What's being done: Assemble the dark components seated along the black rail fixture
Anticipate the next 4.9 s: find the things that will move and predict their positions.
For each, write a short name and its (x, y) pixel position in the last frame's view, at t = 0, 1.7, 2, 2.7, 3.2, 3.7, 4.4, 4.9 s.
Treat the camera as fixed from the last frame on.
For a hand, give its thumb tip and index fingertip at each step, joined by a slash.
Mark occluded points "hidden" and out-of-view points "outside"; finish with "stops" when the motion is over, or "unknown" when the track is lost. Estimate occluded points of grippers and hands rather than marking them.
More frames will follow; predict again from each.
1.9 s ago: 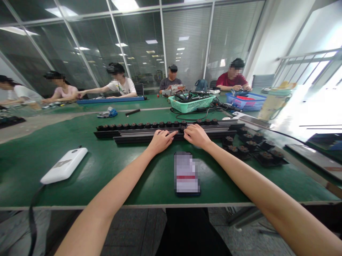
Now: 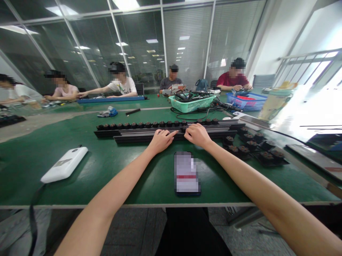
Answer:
small dark component: (183, 129) (184, 129) (185, 129) (187, 128) (188, 128) (189, 128) stops
right hand: (186, 132)/(188, 135) (188, 131)/(188, 134) (188, 131)/(189, 134) (187, 132)/(188, 134) (188, 132)/(190, 134) (186, 130)/(190, 132) (187, 130)/(192, 127) (187, 130)/(190, 126)

